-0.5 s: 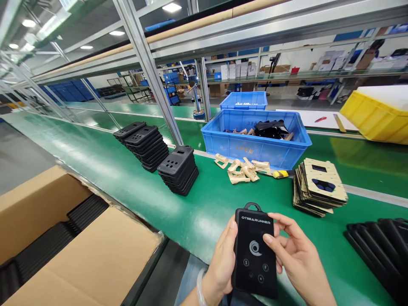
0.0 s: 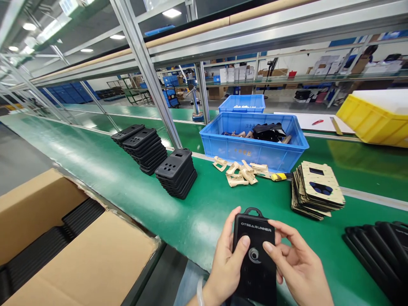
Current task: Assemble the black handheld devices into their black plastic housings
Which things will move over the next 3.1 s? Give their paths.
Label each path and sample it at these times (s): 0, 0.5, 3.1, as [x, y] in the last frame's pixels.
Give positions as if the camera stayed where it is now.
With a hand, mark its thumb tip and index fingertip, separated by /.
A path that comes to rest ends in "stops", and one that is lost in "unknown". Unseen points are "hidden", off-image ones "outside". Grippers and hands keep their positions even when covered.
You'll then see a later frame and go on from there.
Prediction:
black device with logo faceplate: [254, 257] [254, 259] outside
black adhesive faceplate: [321, 183] [321, 183] [327, 176]
left hand: [247, 234]/[238, 210] [250, 238]/[236, 207] [262, 259]/[261, 240]
right hand: [267, 240]/[269, 222] [266, 245]/[267, 222] [349, 203]/[321, 186]

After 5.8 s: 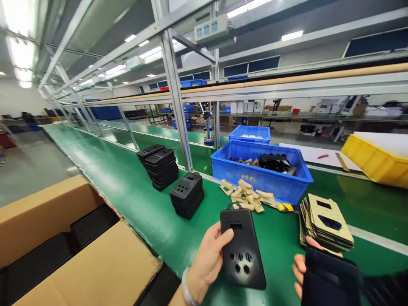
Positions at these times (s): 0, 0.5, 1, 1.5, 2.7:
black plastic housing: [242, 248] [260, 295] [260, 294] [260, 293] [256, 291]
left hand: [235, 229]/[237, 220] [242, 248]/[260, 253] [242, 249]/[259, 253] [240, 248]/[262, 256] [248, 253]/[243, 239]

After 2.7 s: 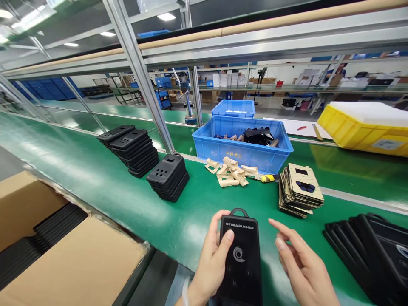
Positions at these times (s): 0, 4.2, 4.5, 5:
black plastic housing: [166, 168] [224, 236] [240, 254] [237, 254]
black adhesive faceplate: [305, 183] [276, 244] [240, 254] [237, 253]
left hand: [232, 228]/[228, 215] [219, 213]/[224, 210] [225, 220]/[238, 223] [223, 221]/[235, 221]
right hand: [276, 241]/[268, 222] [280, 222]/[275, 210] [256, 225]/[253, 215] [251, 226]/[250, 216]

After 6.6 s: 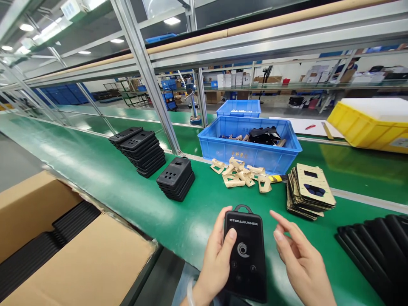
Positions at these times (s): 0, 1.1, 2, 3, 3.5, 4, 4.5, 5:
black plastic housing: [244, 254] outside outside hidden hidden hidden hidden hidden
black adhesive faceplate: [245, 254] outside outside hidden hidden hidden hidden hidden
black plastic housing: [174, 172] [174, 172] [174, 172] [174, 172] [176, 166] [228, 232] [247, 255] [247, 257]
black adhesive faceplate: [315, 184] [315, 184] [274, 228] hidden hidden [313, 237] [250, 253] [250, 256]
left hand: [233, 228]/[229, 208] [254, 233]/[254, 221] [246, 236]/[245, 239] [229, 193]/[236, 190] [183, 173]/[164, 155] [223, 213]/[228, 207] [230, 222]/[248, 224] [230, 221]/[245, 221]
right hand: [275, 231]/[271, 212] outside [305, 228]/[296, 208] unknown

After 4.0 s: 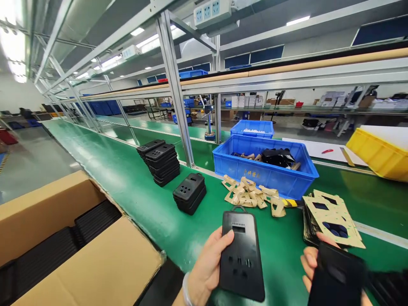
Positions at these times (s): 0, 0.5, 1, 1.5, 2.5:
black plastic housing: [242, 253] [261, 282] stops
black adhesive faceplate: [337, 276] [263, 281] stops
left hand: [237, 231]/[241, 226] [243, 243]/[261, 248] [243, 242]/[258, 245] [243, 242]/[259, 244] [254, 256]/[247, 232]
right hand: [319, 252]/[307, 234] [277, 251]/[271, 239] [273, 254]/[270, 239] [270, 260]/[269, 237] [274, 267]/[274, 240]

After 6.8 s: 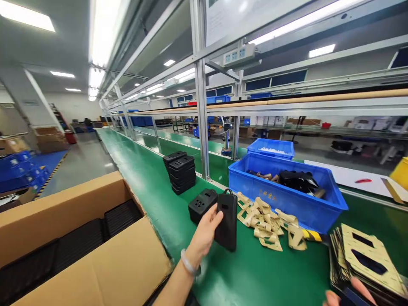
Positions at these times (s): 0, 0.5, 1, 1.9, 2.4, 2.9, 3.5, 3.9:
black plastic housing: [226, 221] outside outside [270, 305] outside outside outside outside
left hand: [226, 214]/[222, 202] [254, 264]/[267, 268] [251, 264]/[264, 263] [252, 262]/[266, 258] [267, 282]/[255, 249] [264, 277]/[252, 245] [312, 293]/[294, 257] outside

